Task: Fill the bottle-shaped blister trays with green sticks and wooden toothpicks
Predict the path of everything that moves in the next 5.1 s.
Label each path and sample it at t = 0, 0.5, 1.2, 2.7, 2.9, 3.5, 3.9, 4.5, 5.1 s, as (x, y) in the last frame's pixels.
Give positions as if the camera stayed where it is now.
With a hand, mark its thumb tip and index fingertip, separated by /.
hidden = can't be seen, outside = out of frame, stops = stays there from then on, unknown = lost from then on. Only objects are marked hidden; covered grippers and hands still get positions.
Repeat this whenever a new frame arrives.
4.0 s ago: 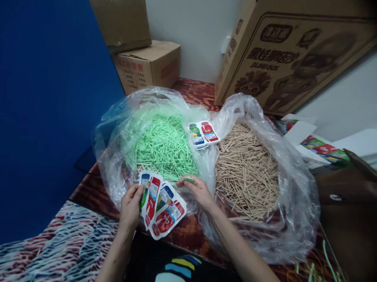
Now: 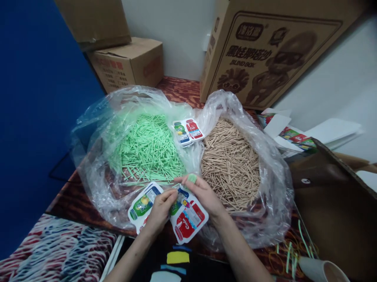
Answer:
green and red bottle-print packet: (186, 213) (187, 201) (188, 206) (184, 207) (183, 208) (182, 206) (184, 203) (188, 198) (175, 200)
small bunch of wooden toothpicks: hidden hidden hidden hidden hidden (238, 171) (250, 177) (213, 196) (212, 197)
left hand: (177, 194)/(180, 194) (180, 202)/(181, 194) (185, 202)/(186, 203) (191, 203)/(185, 207) (190, 203)/(184, 206) (188, 202)/(185, 200) (189, 199)/(187, 194) (195, 196)/(194, 189) (181, 197)/(176, 190)
right hand: (187, 181)/(183, 180) (189, 193)/(182, 195) (194, 195)/(200, 206) (235, 182)/(231, 176) (234, 180)/(231, 180) (237, 171)/(235, 174) (242, 179)/(240, 182) (208, 203)/(205, 206) (211, 200)/(207, 199)

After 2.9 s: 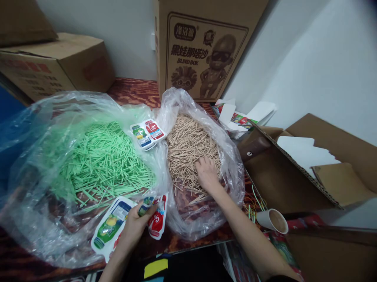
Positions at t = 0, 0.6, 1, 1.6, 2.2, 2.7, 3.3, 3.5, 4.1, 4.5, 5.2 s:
green and red bottle-print packet: (153, 213) (152, 211) (152, 208) (153, 202) (141, 209) (143, 211) (145, 210) (144, 210) (149, 212) (148, 211) (149, 208)
small bunch of wooden toothpicks: hidden (199, 160) (208, 162) (180, 191) (182, 191) (201, 173) (182, 195) (181, 197) stops
left hand: (159, 206)/(155, 211) (156, 205)/(155, 204) (156, 202)/(156, 197) (159, 198)/(160, 191) (146, 204)/(144, 197) (148, 206)/(145, 199) (148, 205)/(146, 199) (148, 205)/(146, 199) (150, 206)/(149, 203) (150, 206)/(149, 202) (150, 203)/(151, 200)
right hand: (199, 169)/(197, 169) (197, 160)/(198, 164) (202, 166)/(202, 170) (176, 200)/(175, 203) (181, 194)/(178, 195) (199, 170)/(196, 172) (178, 195)/(174, 196) (176, 197)/(172, 200) stops

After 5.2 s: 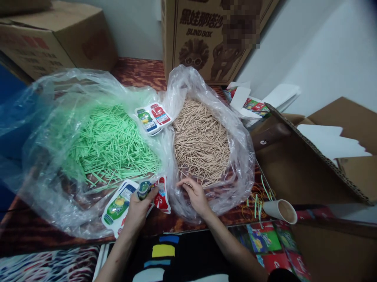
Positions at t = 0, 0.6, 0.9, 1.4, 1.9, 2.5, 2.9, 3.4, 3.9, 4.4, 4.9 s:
green and red bottle-print packet: (155, 193) (154, 194) (158, 195) (155, 195) (158, 197) (160, 197) (159, 198) (161, 198) (163, 198) (169, 196) (168, 199)
small bunch of wooden toothpicks: (188, 185) (213, 158) (201, 153) (209, 148) (197, 157) (194, 171) (188, 182) (186, 183) (182, 183) (185, 170) (173, 179)
left hand: (156, 188)/(157, 185) (157, 190)/(156, 188) (158, 192)/(158, 190) (156, 192)/(157, 191) (158, 194)/(158, 190) (160, 193)/(159, 192) (160, 194)/(159, 192) (163, 194)/(161, 197) (163, 194)/(162, 196) (168, 191)/(167, 196) (169, 195)/(167, 193)
right hand: (183, 184)/(179, 186) (209, 157)/(207, 160) (199, 154)/(198, 158) (206, 149)/(204, 150) (202, 158)/(196, 159) (191, 171)/(189, 168) (182, 182)/(178, 185) (180, 183)/(175, 187) (177, 184)/(173, 187) (189, 160)/(185, 163) (173, 168)/(174, 171)

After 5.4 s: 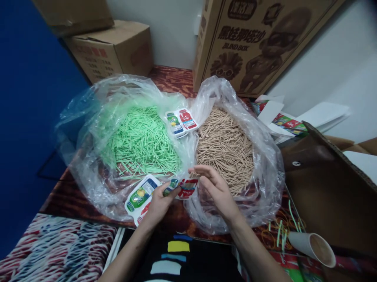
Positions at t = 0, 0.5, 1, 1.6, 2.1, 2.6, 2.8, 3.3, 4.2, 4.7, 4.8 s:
green and red bottle-print packet: (181, 188) (169, 201) (95, 178) (92, 167) stops
green and red bottle-print packet: hidden hidden hidden hidden hidden hidden hidden (151, 198) (150, 201) (158, 201) (167, 209)
small bunch of green sticks: hidden hidden hidden (154, 160) (164, 163) (160, 172) (170, 177) (175, 188) (177, 188) (186, 171) (181, 168)
left hand: (181, 189)/(181, 188) (159, 193)/(159, 191) (86, 175)/(85, 172) (92, 174)/(75, 166) (156, 153)/(156, 148) (160, 153)/(158, 154) (154, 151)/(152, 140) (146, 186)/(149, 182) (141, 184)/(139, 187) (146, 190)/(151, 188) (156, 191)/(160, 192)
right hand: (199, 178)/(193, 172) (188, 181)/(181, 183) (150, 172)/(148, 170) (157, 165)/(155, 165) (161, 161)/(162, 162) (156, 177)/(158, 179) (163, 180)/(163, 182) (170, 187)/(165, 190) (172, 188)/(166, 190) (184, 168)/(180, 170) (182, 163)/(180, 165)

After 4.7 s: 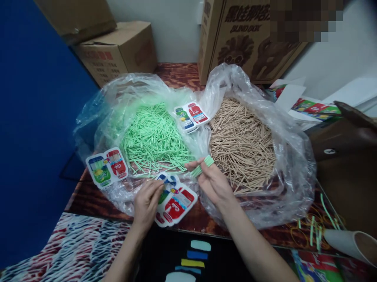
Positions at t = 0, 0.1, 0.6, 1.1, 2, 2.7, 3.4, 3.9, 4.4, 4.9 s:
green and red bottle-print packet: (175, 199) (186, 207) (194, 200) (200, 198) (210, 217) (206, 205) (196, 202) (194, 200) (194, 198) (222, 168)
small bunch of green sticks: (202, 166) (198, 163) (191, 175) hidden hidden hidden hidden hidden hidden hidden
small bunch of wooden toothpicks: hidden hidden hidden hidden hidden hidden hidden (253, 146) (247, 167) (241, 197)
left hand: (162, 188)/(166, 186) (172, 189)/(176, 190) (180, 185)/(184, 183) (186, 187)/(187, 182) (211, 214)/(206, 209) (211, 201)/(207, 201) (201, 199)/(196, 202) (199, 196)/(196, 199) (200, 195)/(196, 194) (229, 164)/(221, 162)
right hand: (200, 164)/(196, 166) (198, 158)/(196, 161) (194, 181)/(189, 166) (204, 186)/(205, 192) (212, 202)/(222, 214) (212, 191)/(219, 204) (248, 163)/(242, 160) (252, 151)/(252, 155) (243, 165)/(238, 164) (232, 178)/(230, 181)

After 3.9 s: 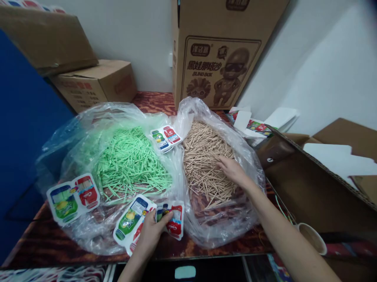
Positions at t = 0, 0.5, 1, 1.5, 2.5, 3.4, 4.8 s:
green and red bottle-print packet: (170, 218) (169, 216) (192, 181) (168, 203) (165, 212) (167, 216) (178, 216)
small bunch of wooden toothpicks: (217, 160) (213, 179) (211, 207) (204, 193) (200, 202) (196, 206) (192, 192)
left hand: (173, 213)/(172, 217) (174, 211)/(171, 212) (195, 177)/(191, 177) (173, 195)/(172, 191) (167, 211)/(166, 211) (170, 213)/(169, 215) (181, 213)/(179, 218)
right hand: (217, 164)/(217, 167) (209, 177)/(206, 177) (202, 190)/(201, 194) (201, 189)/(200, 193) (195, 200)/(190, 201) (191, 203)/(185, 205) (193, 180)/(191, 186)

